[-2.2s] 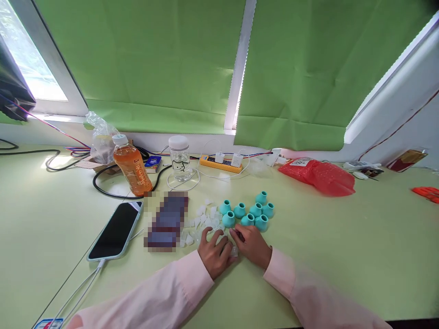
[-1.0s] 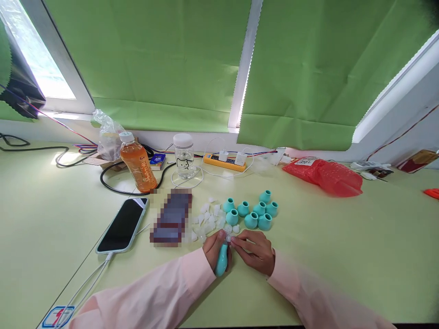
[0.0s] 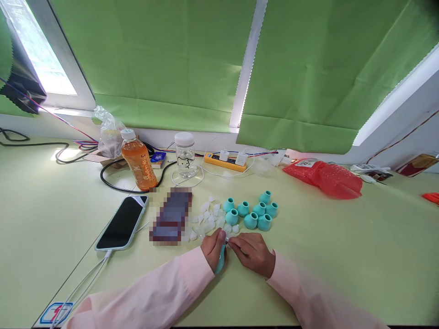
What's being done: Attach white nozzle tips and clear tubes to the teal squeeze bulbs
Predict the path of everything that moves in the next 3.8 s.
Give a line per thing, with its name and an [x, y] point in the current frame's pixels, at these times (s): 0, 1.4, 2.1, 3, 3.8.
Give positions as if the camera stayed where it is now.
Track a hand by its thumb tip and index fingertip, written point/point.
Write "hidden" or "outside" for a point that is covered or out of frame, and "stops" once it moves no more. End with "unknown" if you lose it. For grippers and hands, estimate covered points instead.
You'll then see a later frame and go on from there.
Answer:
teal squeeze bulb: [220, 260] [220, 260] [217, 260] [231, 264] [239, 262]
clear plastic tube: [226, 240] [226, 239] [216, 235] hidden [252, 196]
left hand: [225, 231]/[226, 248] [226, 230]/[226, 246] [220, 238]/[223, 242] [242, 267]/[245, 262] [242, 256]/[241, 248]
right hand: [233, 245]/[228, 245] [233, 243]/[229, 243] [229, 228]/[227, 228] [230, 243]/[246, 256] [241, 200]/[246, 198]

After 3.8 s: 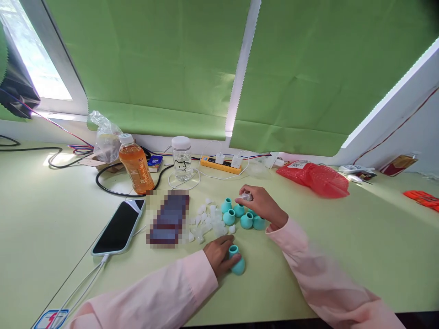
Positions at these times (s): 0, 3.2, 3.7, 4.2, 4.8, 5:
teal squeeze bulb: [236, 261] [205, 195] stops
clear plastic tube: [246, 196] [226, 255] [227, 254] [224, 254] [221, 251] [222, 248]
right hand: [236, 200]/[241, 199] [221, 262]/[220, 254] [220, 261]/[220, 254] [221, 261]/[219, 254] [217, 257]/[216, 250] [218, 254]/[218, 246]

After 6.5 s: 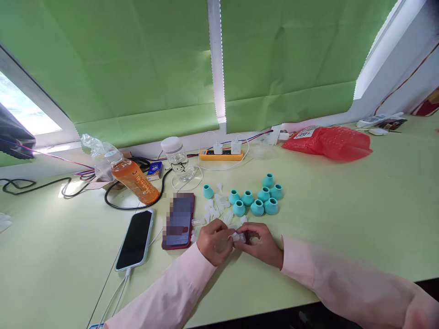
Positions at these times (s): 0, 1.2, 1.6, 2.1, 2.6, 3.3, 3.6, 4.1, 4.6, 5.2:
left hand: [231, 239]/[237, 233] [231, 243]/[239, 232] [233, 237]/[239, 233] [236, 238]/[241, 234] [235, 242]/[242, 235] [236, 243]/[243, 235] [235, 243]/[243, 236] [231, 232]/[236, 221] [239, 244]/[237, 227] [237, 242]/[235, 224]
right hand: [234, 244]/[236, 237] [234, 245]/[237, 239] [235, 244]/[237, 239] [235, 245]/[236, 238] [235, 244]/[237, 238] [235, 242]/[236, 238] [235, 241]/[235, 237] [237, 242]/[236, 234] [240, 241]/[235, 227] [242, 241]/[237, 228]

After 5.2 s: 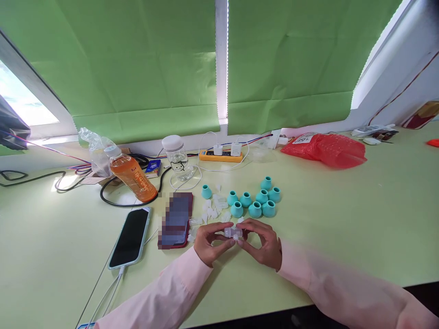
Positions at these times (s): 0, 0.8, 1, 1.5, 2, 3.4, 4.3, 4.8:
clear plastic tube: [233, 233] [233, 236] [232, 235] [231, 233] [232, 233] [231, 235] [230, 235] [222, 229]
left hand: [235, 243]/[234, 225] [232, 244]/[239, 235] [234, 245]/[237, 233] [235, 240]/[235, 231] [234, 245]/[233, 226] [236, 242]/[235, 230] [235, 240]/[234, 230] [228, 235]/[226, 226]
right hand: [240, 242]/[235, 229] [239, 245]/[234, 232] [238, 243]/[234, 231] [238, 242]/[234, 230] [238, 241]/[234, 230] [237, 232]/[237, 241] [237, 231]/[236, 240] [247, 228]/[243, 224]

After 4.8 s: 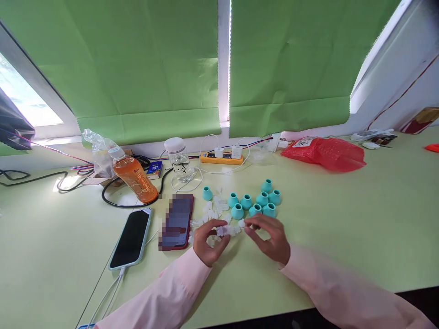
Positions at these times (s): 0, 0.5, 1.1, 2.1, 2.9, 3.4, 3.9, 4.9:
teal squeeze bulb: [269, 210] [270, 211] [257, 225] [248, 241] [248, 244] [259, 234] [264, 230] [259, 241]
clear plastic tube: [224, 230] [221, 222] [219, 225] [234, 232] [233, 238] [244, 221] [255, 216] [242, 236]
left hand: [230, 237]/[228, 227] [224, 227]/[224, 213] [222, 223]/[222, 227] [228, 232]/[227, 232] [234, 237]/[235, 241] [220, 226]/[226, 221] [241, 228]/[243, 218] [233, 239]/[234, 230]
right hand: [248, 229]/[245, 226] [266, 213]/[268, 207] [255, 230]/[248, 212] [244, 240]/[238, 236] [242, 257]/[241, 250] [248, 231]/[246, 234] [255, 228]/[253, 228] [248, 244]/[243, 235]

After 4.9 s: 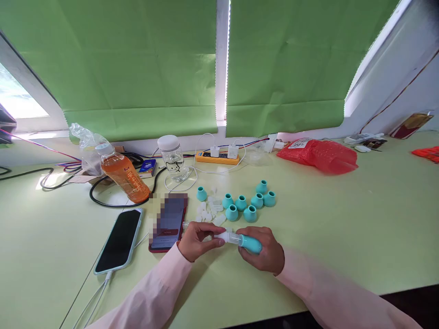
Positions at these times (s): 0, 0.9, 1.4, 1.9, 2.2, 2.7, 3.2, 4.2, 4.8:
teal squeeze bulb: [252, 245] [250, 248] [247, 247] [246, 248] [246, 249] [248, 248] [290, 188] [285, 192] [285, 192]
clear plastic tube: [235, 239] [234, 242] [234, 242] [234, 244] [234, 245] [235, 240] [294, 183] [290, 184] [290, 184]
white nozzle tip: [223, 237] [224, 240] [223, 240] [252, 285] [224, 241] [226, 234] [300, 177] [293, 179] [293, 179]
left hand: [225, 242]/[227, 233] [227, 246]/[229, 236] [227, 247]/[230, 237] [251, 281]/[257, 277] [230, 246]/[233, 236] [226, 238]/[230, 224] [211, 230]/[215, 220] [206, 220]/[206, 225] [226, 238]/[228, 233]
right hand: [241, 247]/[236, 238] [239, 246]/[235, 241] [234, 248]/[233, 246] [230, 269]/[237, 271] [230, 254]/[236, 256] [234, 253]/[234, 246] [286, 184]/[288, 179] [229, 238]/[219, 232] [233, 236]/[228, 233]

